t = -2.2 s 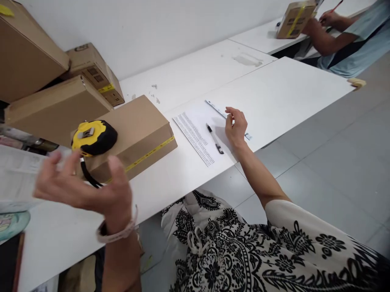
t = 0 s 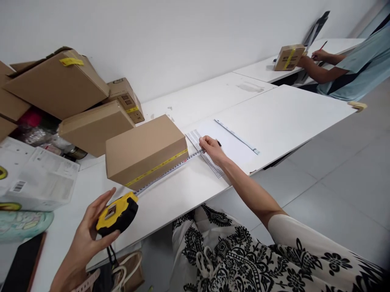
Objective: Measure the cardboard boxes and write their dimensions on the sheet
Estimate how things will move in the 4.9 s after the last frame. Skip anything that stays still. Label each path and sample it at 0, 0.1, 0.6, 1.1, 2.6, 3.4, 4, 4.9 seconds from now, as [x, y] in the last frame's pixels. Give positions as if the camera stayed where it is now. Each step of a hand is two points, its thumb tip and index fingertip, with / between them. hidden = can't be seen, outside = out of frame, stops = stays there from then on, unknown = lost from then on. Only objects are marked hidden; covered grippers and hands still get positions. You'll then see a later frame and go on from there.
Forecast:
yellow and black tape measure: hidden [116, 215] [64, 179] [63, 179] [88, 239] [193, 206] [192, 194] [189, 201]
right hand: [198, 136]/[203, 145] [199, 134]/[202, 143] [173, 109]/[173, 116] [165, 127]/[162, 128] [162, 91]/[161, 102] [140, 124]/[152, 124] [142, 122]/[152, 123] [144, 124]/[154, 123]

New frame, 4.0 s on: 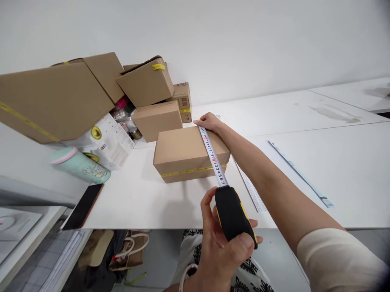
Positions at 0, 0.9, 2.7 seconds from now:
yellow and black tape measure: [234, 217] [228, 222] [130, 214]
cardboard box with yellow tape stripe: [191, 153] [191, 153] [196, 161]
left hand: [247, 231]/[214, 187] [246, 240]/[209, 192] [133, 236]/[116, 188]
right hand: [193, 122]/[202, 125] [194, 124]/[203, 126] [235, 128]/[226, 130]

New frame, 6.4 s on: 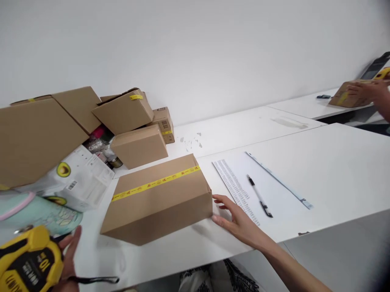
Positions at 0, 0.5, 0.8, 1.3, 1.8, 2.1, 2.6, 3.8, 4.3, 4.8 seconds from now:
yellow and black tape measure: [106, 204] [65, 215] [126, 188] [145, 178] [148, 172] stops
cardboard box with yellow tape stripe: [158, 199] [165, 212] [173, 188] stops
black and white pen: [260, 196] [260, 196] [260, 196] [260, 196] [261, 170] [273, 194] [274, 191] [279, 189] stops
right hand: [213, 216]/[210, 197] [203, 177]/[203, 168] [208, 164]/[209, 162] [262, 182]/[270, 191] [260, 177]/[252, 172] [262, 178]/[253, 184] [247, 189]/[250, 191] [250, 195]/[258, 199] stops

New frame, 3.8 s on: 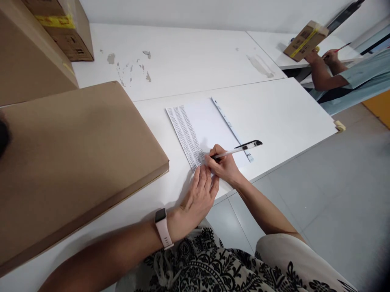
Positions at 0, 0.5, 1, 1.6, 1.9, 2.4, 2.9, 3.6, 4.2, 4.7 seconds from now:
black and white pen: [235, 150] [237, 150] [237, 149] [237, 149] [237, 148] [238, 148] [237, 148] [239, 147] [224, 161] [208, 156]
left hand: [211, 196]/[216, 175] [211, 194]/[216, 174] [211, 195]/[217, 175] [211, 194]/[217, 174] [211, 194]/[217, 174] [211, 195]/[217, 174] [211, 194]/[217, 174] [211, 194]/[217, 174] [212, 196]/[219, 175] [56, 257]/[17, 279]
right hand: [205, 157]/[212, 160] [206, 155]/[213, 159] [206, 155]/[214, 159] [206, 156]/[214, 159] [206, 155]/[214, 158] [207, 155]/[215, 158] [207, 155]/[215, 158] [209, 155]/[217, 158] [221, 143]/[212, 135] [224, 140]/[221, 126]

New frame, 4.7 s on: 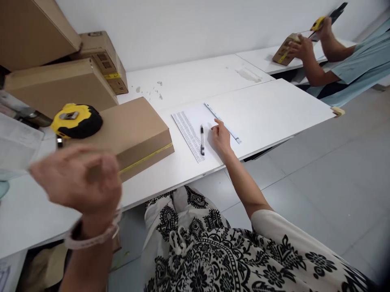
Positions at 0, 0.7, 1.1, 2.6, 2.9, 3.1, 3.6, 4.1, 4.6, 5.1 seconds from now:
yellow and black tape measure: [77, 121] [82, 117] [142, 205] hidden outside outside outside outside outside [84, 227]
left hand: [123, 158]/[113, 159] [103, 125]/[68, 108] [150, 217]/[120, 176] unknown
right hand: [216, 129]/[214, 120] [216, 129]/[211, 126] [179, 188]/[170, 164] [169, 109]/[172, 129] [158, 105]/[167, 120] [152, 110]/[164, 123] [142, 116]/[141, 122] [141, 118]/[143, 123] [145, 112]/[148, 121] [126, 44]/[126, 71]

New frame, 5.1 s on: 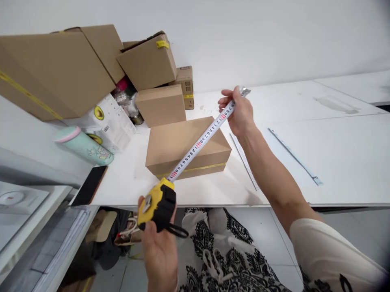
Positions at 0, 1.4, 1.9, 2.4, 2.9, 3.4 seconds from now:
yellow and black tape measure: [157, 206] hidden [262, 247] [254, 244] [249, 249] [156, 204]
right hand: [236, 77]/[219, 94] [193, 121]/[195, 122] [193, 121]/[196, 122] [193, 121]/[196, 122] [192, 121]/[195, 122] [228, 138]/[224, 142]

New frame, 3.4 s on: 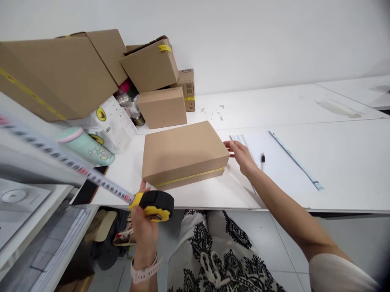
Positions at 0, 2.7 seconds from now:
cardboard box with yellow tape stripe: [185, 155] [194, 146]
right hand: [227, 141]/[223, 145] [215, 98]/[219, 107]

